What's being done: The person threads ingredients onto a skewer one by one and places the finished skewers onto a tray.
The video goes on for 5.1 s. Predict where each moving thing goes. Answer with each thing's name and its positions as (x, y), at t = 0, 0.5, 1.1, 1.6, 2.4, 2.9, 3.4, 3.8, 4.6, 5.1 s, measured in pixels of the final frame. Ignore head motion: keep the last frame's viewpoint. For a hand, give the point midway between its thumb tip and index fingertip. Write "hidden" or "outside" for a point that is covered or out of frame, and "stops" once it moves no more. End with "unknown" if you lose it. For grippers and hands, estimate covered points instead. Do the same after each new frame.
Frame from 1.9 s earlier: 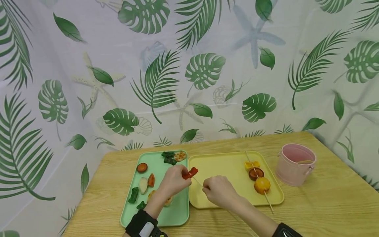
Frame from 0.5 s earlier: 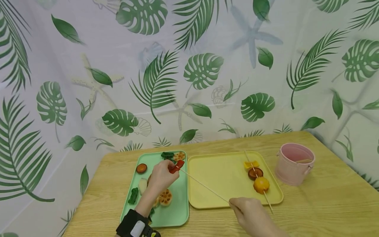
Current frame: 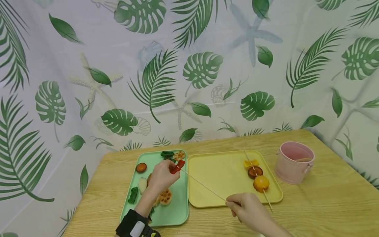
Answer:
wooden skewer: (209, 189) (212, 192) (200, 177) (203, 180) (210, 183) (208, 180) (206, 180) (206, 184) (220, 165) (219, 172)
red pepper piece: (178, 167) (190, 170) (188, 168) (193, 171) (209, 178) (207, 175) (205, 176) (203, 181) (227, 175) (228, 182)
left hand: (184, 166) (193, 170) (194, 168) (198, 170) (212, 177) (208, 174) (205, 175) (207, 177) (178, 175) (162, 171)
right hand: (228, 198) (225, 194) (223, 183) (215, 186) (217, 182) (214, 179) (217, 183) (213, 185) (233, 179) (235, 186)

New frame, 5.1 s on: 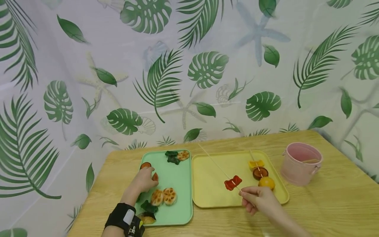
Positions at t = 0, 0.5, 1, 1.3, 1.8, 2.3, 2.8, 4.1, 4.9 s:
wooden skewer: (224, 173) (224, 174) (224, 176) (224, 176) (220, 185) (214, 188) (212, 189) (211, 189) (206, 180)
red pepper piece: (233, 183) (234, 185) (234, 187) (234, 188) (228, 193) (226, 201) (225, 201) (221, 199) (213, 187)
orange carrot slice: (155, 177) (155, 177) (161, 181) (162, 180) (173, 165) (180, 161) (178, 160) (182, 162) (195, 163)
left hand: (166, 171) (163, 175) (167, 178) (169, 176) (181, 163) (189, 158) (187, 157) (188, 160) (199, 164)
right hand: (240, 187) (241, 189) (241, 191) (241, 192) (237, 195) (235, 203) (236, 204) (233, 201) (223, 191)

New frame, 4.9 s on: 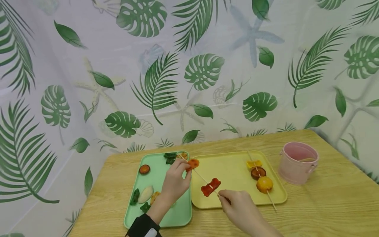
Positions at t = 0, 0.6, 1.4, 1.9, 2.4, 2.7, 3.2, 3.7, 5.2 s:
wooden skewer: (204, 181) (208, 178) (219, 174) (223, 177) (220, 183) (213, 191) (207, 194) (207, 193) (206, 190)
red pepper piece: (211, 187) (209, 179) (229, 184) (232, 186) (226, 189) (220, 196) (220, 206) (220, 206) (211, 194)
orange carrot slice: (192, 164) (202, 167) (220, 172) (223, 174) (216, 176) (209, 184) (208, 193) (209, 193) (202, 183)
white onion wedge: (145, 194) (145, 194) (146, 192) (147, 190) (153, 175) (164, 167) (172, 164) (173, 163) (192, 173)
left hand: (197, 165) (206, 168) (153, 187) (153, 188) (162, 172) (171, 165) (178, 163) (179, 162) (197, 171)
right hand: (221, 191) (220, 182) (236, 187) (239, 189) (234, 192) (229, 199) (231, 207) (232, 208) (221, 198)

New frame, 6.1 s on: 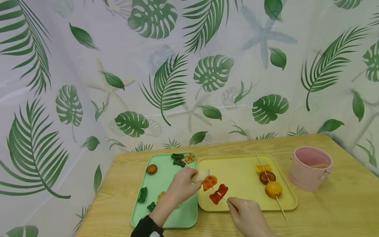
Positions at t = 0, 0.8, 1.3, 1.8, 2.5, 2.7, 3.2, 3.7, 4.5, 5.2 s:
wooden skewer: (214, 189) (225, 188) (225, 190) (225, 191) (228, 190) (227, 191) (227, 190) (226, 191) (222, 188) (223, 187)
red pepper piece: (219, 194) (232, 194) (232, 196) (233, 197) (237, 198) (236, 199) (236, 199) (236, 200) (230, 196) (232, 194)
orange carrot slice: (210, 182) (222, 183) (222, 184) (223, 186) (226, 186) (224, 187) (225, 187) (225, 187) (220, 184) (221, 183)
white onion wedge: (201, 175) (211, 177) (212, 178) (213, 180) (215, 179) (213, 181) (214, 180) (214, 181) (209, 178) (210, 177)
green pepper piece: (143, 195) (142, 192) (147, 192) (154, 190) (185, 162) (191, 160) (192, 159) (193, 161) (190, 161) (190, 162)
left hand: (206, 173) (152, 191) (154, 191) (160, 185) (189, 161) (193, 158) (194, 157) (196, 160) stops
right hand: (229, 196) (241, 197) (241, 198) (242, 200) (247, 200) (246, 201) (247, 202) (246, 202) (241, 198) (243, 196)

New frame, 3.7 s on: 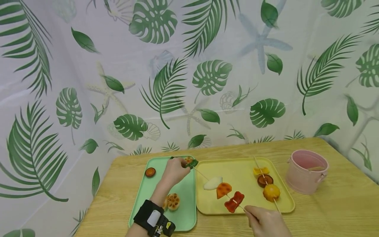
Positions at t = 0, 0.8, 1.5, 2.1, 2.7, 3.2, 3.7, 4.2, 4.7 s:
wooden skewer: (225, 193) (221, 191) (222, 190) (221, 189) (220, 188) (220, 188) (220, 187) (219, 187) (217, 186)
red pepper piece: (235, 202) (228, 199) (230, 196) (229, 196) (229, 195) (228, 194) (228, 194) (227, 193) (223, 192)
orange carrot slice: (223, 190) (218, 187) (220, 186) (218, 185) (217, 184) (217, 183) (218, 183) (216, 182) (213, 180)
white onion wedge: (213, 183) (208, 181) (209, 180) (208, 179) (207, 179) (207, 178) (207, 178) (206, 177) (203, 175)
green pepper piece: (192, 164) (189, 163) (189, 164) (188, 162) (188, 162) (189, 163) (189, 164) (191, 164) (200, 168)
left hand: (195, 162) (193, 163) (194, 165) (193, 164) (192, 163) (194, 164) (194, 164) (195, 164) (203, 168)
right hand: (245, 204) (239, 201) (242, 198) (243, 199) (242, 197) (240, 196) (240, 196) (238, 195) (235, 195)

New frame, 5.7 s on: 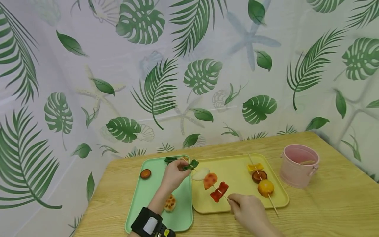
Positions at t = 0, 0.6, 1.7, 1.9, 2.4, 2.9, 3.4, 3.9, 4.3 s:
wooden skewer: (214, 186) (221, 191) (243, 178) (243, 181) (246, 187) (246, 191) stops
red pepper piece: (219, 192) (226, 198) (245, 182) (245, 186) (246, 192) (247, 196) stops
orange carrot slice: (210, 180) (218, 185) (241, 174) (242, 176) (245, 182) (245, 185) stops
white onion wedge: (201, 174) (208, 177) (237, 167) (237, 169) (240, 174) stops
green pepper piece: (191, 165) (201, 167) (232, 161) (234, 163) (236, 168) stops
lotus root slice: (158, 203) (158, 203) (158, 203) (158, 203) (155, 202) (158, 194) (171, 194) (170, 195) (172, 193)
wooden skewer: hidden hidden hidden hidden hidden hidden hidden (302, 163) (326, 153)
left hand: (196, 163) (205, 165) (170, 185) (170, 191) (168, 196) (170, 187) (182, 187) (181, 189) (183, 186)
right hand: (229, 195) (235, 205) (250, 188) (251, 191) (253, 197) (257, 198) (304, 163) (301, 159) (333, 149)

